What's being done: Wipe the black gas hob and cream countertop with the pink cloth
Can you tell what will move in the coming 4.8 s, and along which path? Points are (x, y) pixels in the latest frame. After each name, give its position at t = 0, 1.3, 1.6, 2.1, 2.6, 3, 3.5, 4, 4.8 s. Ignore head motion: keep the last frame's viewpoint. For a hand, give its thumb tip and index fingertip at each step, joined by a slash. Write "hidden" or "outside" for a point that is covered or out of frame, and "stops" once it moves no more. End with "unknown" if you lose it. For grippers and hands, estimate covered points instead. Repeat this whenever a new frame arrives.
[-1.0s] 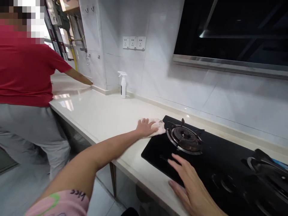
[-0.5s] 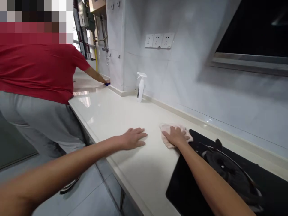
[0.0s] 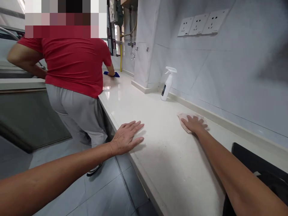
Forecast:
pink cloth: (192, 122) (185, 134) (159, 153) outside hidden outside hidden hidden hidden
left hand: (142, 138)/(144, 126) (152, 128)/(147, 123) (150, 127)/(147, 124) (185, 165)/(178, 149) (223, 212)/(207, 179) (210, 188)/(199, 172) (210, 194)/(196, 172) (208, 192)/(198, 176) (217, 207)/(200, 182)
right hand: (182, 117)/(187, 116) (177, 131)/(180, 125) (144, 164)/(148, 145) outside unknown

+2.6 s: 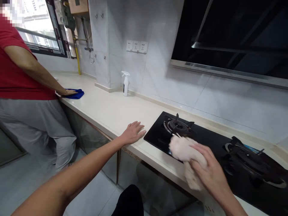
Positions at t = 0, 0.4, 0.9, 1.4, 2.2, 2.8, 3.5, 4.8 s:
pink cloth: (187, 156) (155, 136) (249, 204) outside (250, 179) (213, 145) (206, 134) (181, 144)
left hand: (145, 132)/(144, 127) (142, 127)/(141, 126) (143, 130)/(141, 128) (143, 130)/(142, 129) (144, 132)/(142, 130) (142, 132)/(140, 127) (142, 133)/(140, 129) (142, 129)/(141, 128)
right hand: (190, 158)/(187, 148) (155, 144)/(156, 137) outside/(252, 205) outside (253, 174)/(243, 169) (216, 146)/(211, 147) (198, 130)/(203, 129) (170, 147)/(175, 146)

